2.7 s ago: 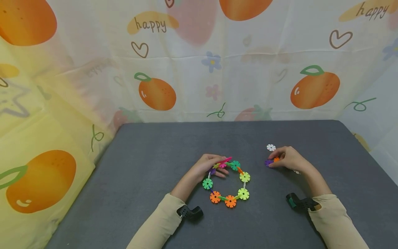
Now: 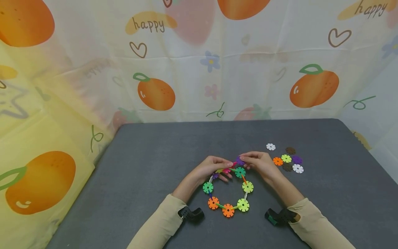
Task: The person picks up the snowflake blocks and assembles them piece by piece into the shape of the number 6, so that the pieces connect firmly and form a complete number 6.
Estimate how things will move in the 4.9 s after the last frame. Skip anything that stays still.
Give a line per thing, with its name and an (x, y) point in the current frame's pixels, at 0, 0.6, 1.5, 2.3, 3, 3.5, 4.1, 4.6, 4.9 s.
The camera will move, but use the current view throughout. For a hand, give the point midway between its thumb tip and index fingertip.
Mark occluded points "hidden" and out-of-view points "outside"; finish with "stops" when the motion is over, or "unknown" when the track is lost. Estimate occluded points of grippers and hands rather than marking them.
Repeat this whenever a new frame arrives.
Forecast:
purple snowflake block: (239, 162) (239, 163) (239, 162) (233, 160) (228, 158) stops
white snowflake block: (271, 147) (271, 147) (271, 147) (271, 147) (270, 146) (269, 148) (252, 148) (238, 157) (237, 158)
left hand: (229, 164) (230, 165) (229, 162) (225, 160) (220, 157) stops
right hand: (236, 156) (235, 160) (236, 157) (246, 147) (269, 143) (267, 148) (249, 148) (236, 156) (234, 157)

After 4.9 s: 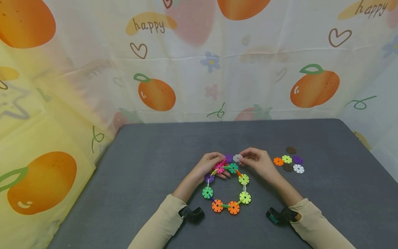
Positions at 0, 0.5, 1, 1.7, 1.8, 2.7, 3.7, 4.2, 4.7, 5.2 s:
right hand: (235, 157) (235, 158) (234, 159) (235, 156) (235, 157) (232, 161) (233, 160) (233, 161) (253, 151) (271, 158)

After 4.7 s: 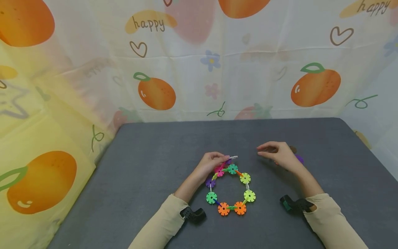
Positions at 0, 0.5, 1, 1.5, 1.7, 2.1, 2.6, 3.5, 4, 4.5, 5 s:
orange snowflake block: (279, 160) (279, 160) (279, 157) (240, 164) (239, 166) (240, 169) (243, 164) (240, 161) stops
right hand: (254, 150) (271, 157) (272, 157) (236, 162) (236, 163) (236, 165) (238, 159) (237, 158) (235, 160) stops

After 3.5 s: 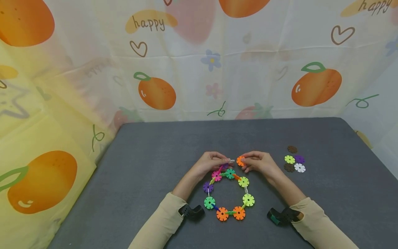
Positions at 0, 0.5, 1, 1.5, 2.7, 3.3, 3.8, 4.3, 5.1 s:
white snowflake block: (231, 161) (231, 163) (231, 163) (230, 163) (230, 162) (228, 162) (226, 163) (225, 162) (223, 163)
orange snowflake block: (241, 161) (239, 163) (239, 161) (238, 163) (237, 160) (235, 160) (233, 161) (231, 160) (230, 159)
yellow-green snowflake block: (290, 159) (290, 159) (290, 159) (290, 159) (290, 159) (289, 161) (281, 152) (250, 153) (238, 162)
right hand: (237, 157) (235, 159) (236, 159) (235, 160) (282, 148) (283, 159) (276, 151) (247, 153) (235, 163)

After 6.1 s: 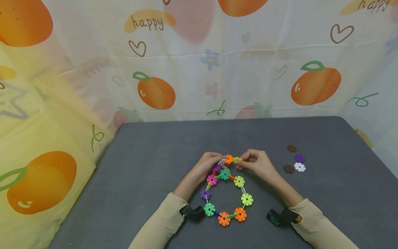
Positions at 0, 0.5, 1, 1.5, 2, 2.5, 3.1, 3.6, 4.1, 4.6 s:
brown snowflake block: (289, 169) (289, 169) (289, 169) (289, 169) (289, 169) (289, 169) (289, 169) (289, 168) (283, 159) (263, 155)
right hand: (235, 162) (234, 160) (234, 162) (234, 163) (233, 165) (233, 161) (263, 157) (283, 167) (279, 159) (260, 154)

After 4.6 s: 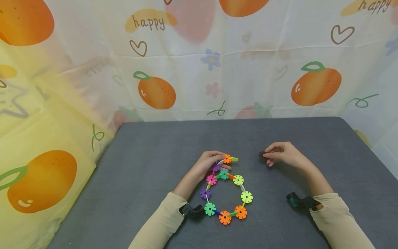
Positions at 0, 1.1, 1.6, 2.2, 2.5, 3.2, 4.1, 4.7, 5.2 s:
brown snowflake block: (263, 156) (243, 159) (241, 160) (240, 160) (238, 160) stops
right hand: (260, 155) (240, 157) (238, 160) (236, 160) (236, 161) (239, 155) (280, 137) (290, 142) (288, 147)

